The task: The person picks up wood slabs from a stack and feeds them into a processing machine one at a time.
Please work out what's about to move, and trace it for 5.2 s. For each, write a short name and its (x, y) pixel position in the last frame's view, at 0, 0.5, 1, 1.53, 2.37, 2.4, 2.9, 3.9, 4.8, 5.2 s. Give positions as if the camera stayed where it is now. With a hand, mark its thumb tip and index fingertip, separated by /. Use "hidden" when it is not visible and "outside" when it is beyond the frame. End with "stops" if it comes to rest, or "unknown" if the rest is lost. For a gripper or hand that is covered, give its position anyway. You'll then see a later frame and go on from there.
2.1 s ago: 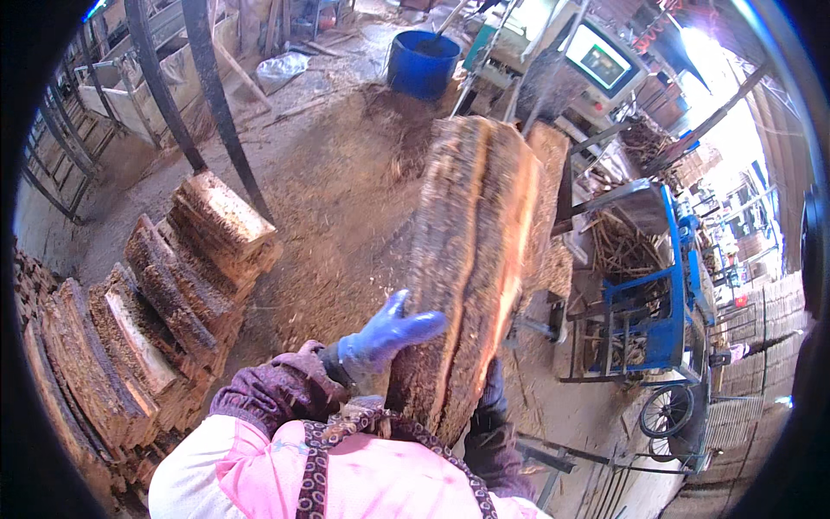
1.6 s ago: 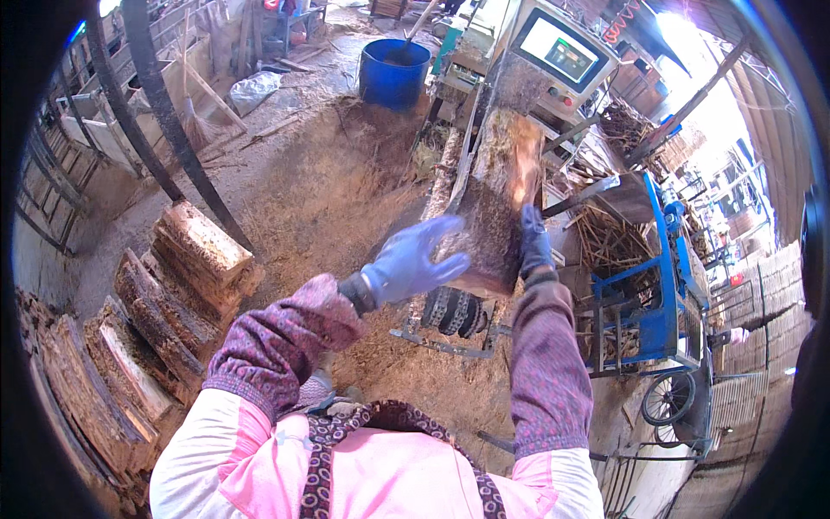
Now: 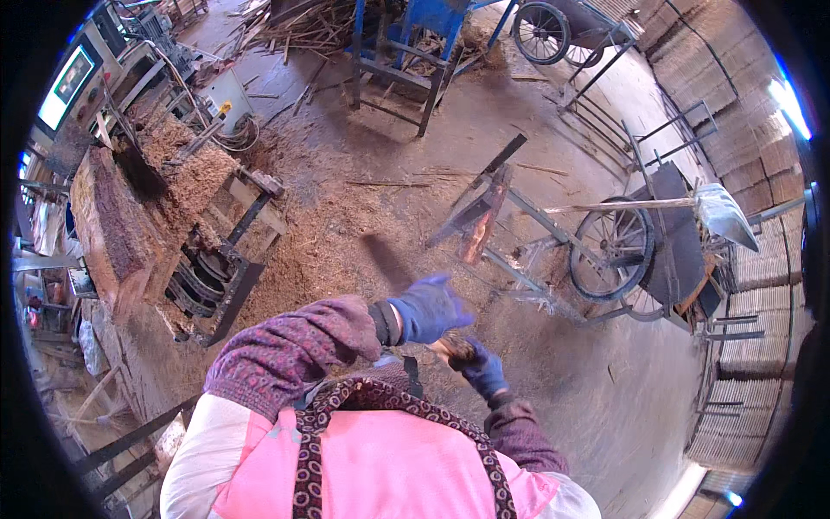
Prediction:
short bark-edged offcut: (410, 293) (492, 235) hidden hidden hidden hidden hidden hidden hidden hidden
thick pale knotty slab: (185, 430) (185, 430) (185, 430) (185, 430) (191, 461) (194, 465) (198, 465) (118, 193) hidden hidden
left hand: (446, 320)/(461, 309) (310, 372)/(299, 349) (325, 486)/(325, 483) (266, 478)/(266, 471) (198, 467)/(203, 461) (202, 472)/(206, 465) (237, 497)/(228, 487) (220, 413)/(223, 408) (201, 444)/(208, 442) (204, 461)/(198, 446)
right hand: (452, 364)/(465, 342) (489, 255)/(494, 250) (298, 378)/(298, 365) (210, 404)/(216, 400) (195, 431)/(210, 429) (192, 431)/(208, 430) (195, 455)/(197, 446) (142, 193)/(140, 176) (194, 436)/(200, 426) (204, 448)/(201, 435)

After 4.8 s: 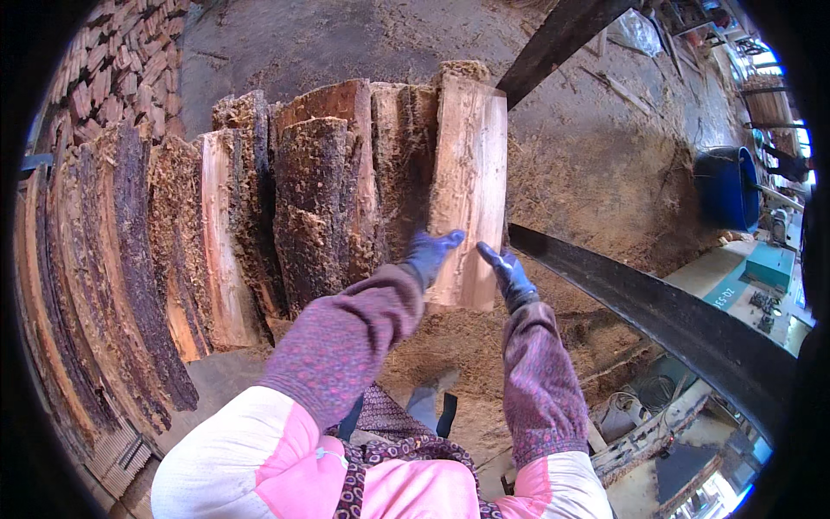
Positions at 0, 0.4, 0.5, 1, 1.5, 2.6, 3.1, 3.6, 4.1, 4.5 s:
smooth pale wood slab: (468, 192) (482, 386) (478, 438) outside (681, 515) hidden (682, 510) (682, 510) hidden hidden
orange-brown bark-edged slab: (402, 169) (402, 169) (402, 169) (402, 169) (402, 169) (421, 202) (527, 361) outside outside hidden
left hand: (461, 238)/(452, 230) (441, 293)/(471, 299) (486, 343)/(510, 348) outside (520, 453)/(522, 442) (415, 318)/(421, 321) (496, 391)/(508, 368) outside (530, 482)/(537, 450) (363, 276)/(319, 226)
right hand: (484, 246)/(485, 246) (472, 426)/(489, 390) (477, 456)/(500, 422) outside outside (458, 309)/(464, 287) (502, 499)/(526, 472) outside outside (468, 360)/(469, 347)

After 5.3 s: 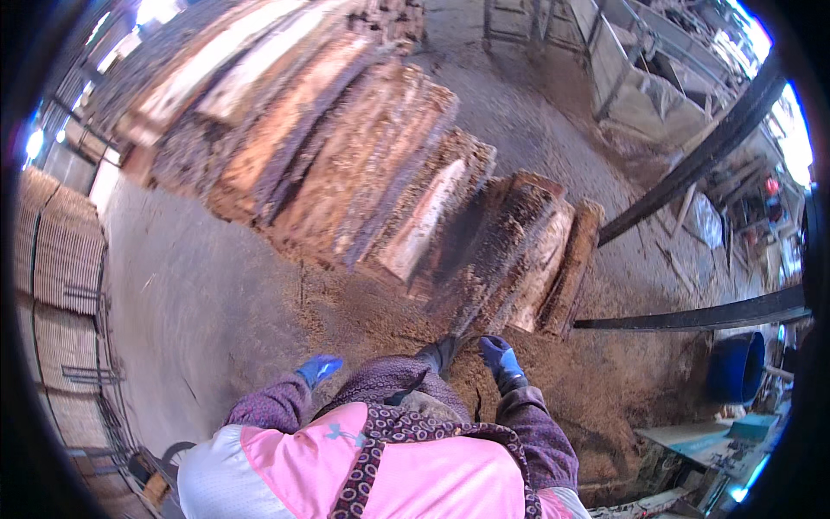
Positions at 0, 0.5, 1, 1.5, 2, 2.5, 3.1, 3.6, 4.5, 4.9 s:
thick pale-faced slab with purple bark: (383, 175) (367, 170) (378, 182) (490, 389) outside hidden hidden hidden hidden hidden
bundle of broad sawdust-covered slabs: hidden hidden hidden (382, 182) (382, 182) (382, 182) (382, 182) (374, 175) (430, 244) (589, 353)
left hand: (337, 360)/(340, 360) (298, 261)/(294, 245) (304, 208)/(329, 212) (454, 354)/(476, 365) outside/(570, 517) outside (322, 245)/(327, 248) (321, 261)/(324, 252) (402, 244)/(414, 254) (480, 325)/(502, 327)
right hand: (480, 340)/(477, 336) (371, 237)/(373, 234) (336, 225)/(339, 236) (416, 439)/(426, 419) outside unknown

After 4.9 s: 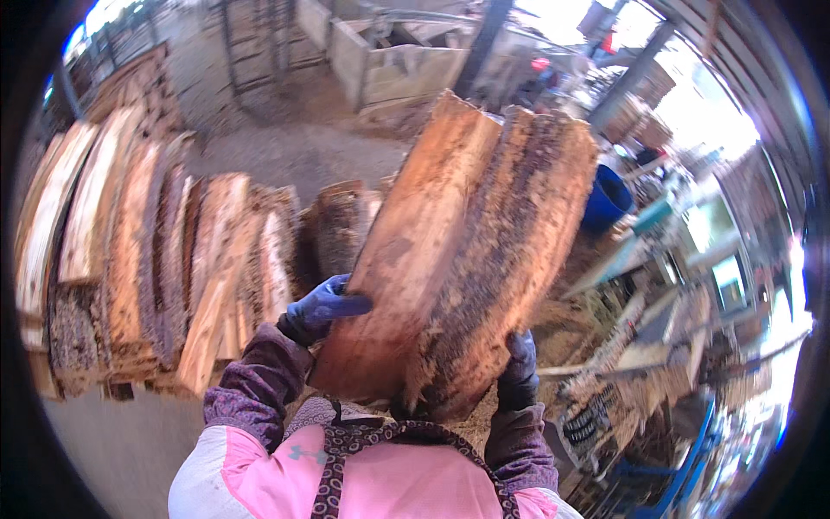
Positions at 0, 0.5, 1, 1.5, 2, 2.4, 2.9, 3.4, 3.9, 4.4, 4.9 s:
bundle of broad sawdust-covered slabs: (456, 259) (651, 441) (707, 346) (686, 346) stops
narrow tan wood slab: (220, 298) (220, 298) (220, 298) (220, 298) (253, 286) (258, 260) (243, 292) (369, 259) stops
broad orange-faced slab: (218, 227) (218, 227) (218, 227) (218, 227) (218, 227) (249, 240) (278, 244) (457, 250) (461, 296) (570, 388) (721, 420)
dark reddish bark slab: hidden hidden hidden hidden hidden hidden hidden hidden (430, 316) (546, 363) (571, 365)
left hand: (376, 302)/(390, 293) (603, 426)/(600, 432) (575, 346)/(572, 344) (252, 350)/(242, 365) (260, 354)/(231, 314) (250, 316)/(242, 287) (236, 341)/(246, 336) (356, 272)/(342, 259) (455, 309)/(483, 317) (550, 340)/(553, 325) (541, 385)/(544, 375)
right hand: (513, 333)/(499, 317) (637, 457)/(637, 437) (728, 341)/(720, 336) (597, 338)/(605, 321) (266, 333)/(264, 334) (275, 301)/(274, 312) (300, 277)/(298, 279) (474, 343)/(479, 330) (475, 383)/(476, 369) (530, 415)/(528, 410) (709, 439)/(707, 434)

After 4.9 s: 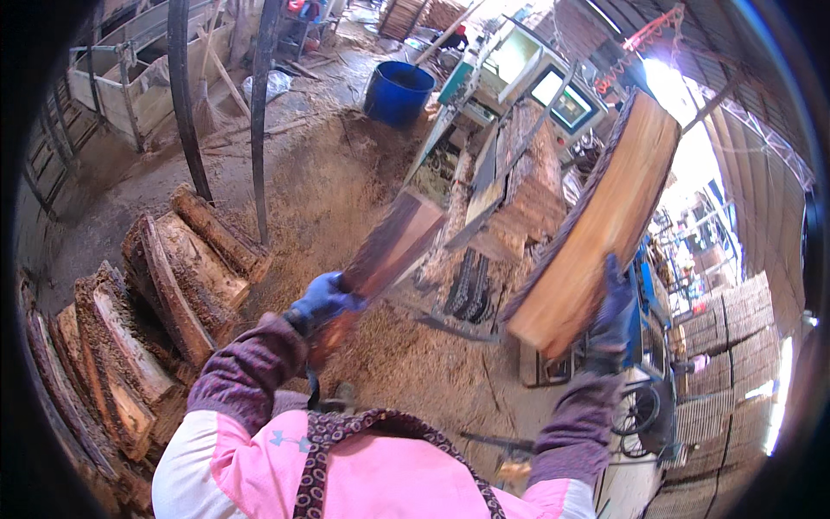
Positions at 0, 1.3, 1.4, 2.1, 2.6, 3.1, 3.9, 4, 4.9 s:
broad orange-faced slab: (599, 227) hidden hidden hidden hidden hidden (501, 157) stops
dark reddish bark slab: (376, 266) (184, 286) (187, 285) (197, 334) (212, 326) (221, 326) (528, 372) (536, 372) (607, 292)
thin orange slab with sawdusty bark: (101, 357) (101, 357) (101, 357) (96, 337) (148, 327) (200, 327) (511, 356) (520, 358) (595, 281)
left hand: (357, 304)/(357, 293) (194, 341)/(204, 341) (197, 345)/(206, 343) (107, 353)/(79, 330) (135, 325)/(133, 315) (193, 343)/(190, 326) (492, 373)/(488, 377) (501, 375)/(497, 376) (593, 292)/(592, 297)
right hand: (605, 251)/(599, 245) (197, 311)/(204, 308) (199, 318)/(206, 311) (213, 346)/(215, 340) (223, 331)/(223, 335) (225, 333)/(234, 320) (526, 418)/(533, 401) (534, 416)/(540, 399) (611, 326)/(608, 323)

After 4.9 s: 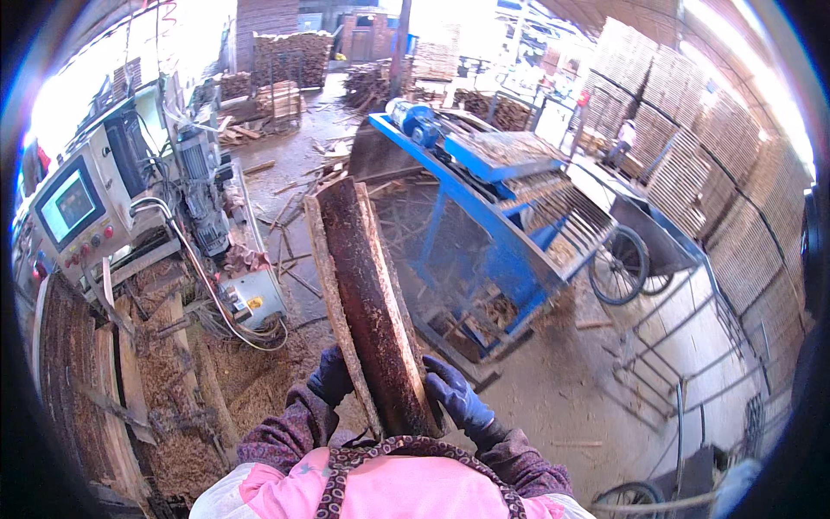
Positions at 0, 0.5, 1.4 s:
dark reddish bark slab: (376, 311) (358, 213) (492, 129)
thin orange slab with sawdusty bark: (337, 315) (331, 220) (508, 129)
left hand: (346, 344)/(364, 339) (329, 225)/(343, 231) (496, 120)/(503, 129)
right hand: (429, 380)/(430, 359) (434, 277)/(427, 282) (468, 245)/(469, 252)

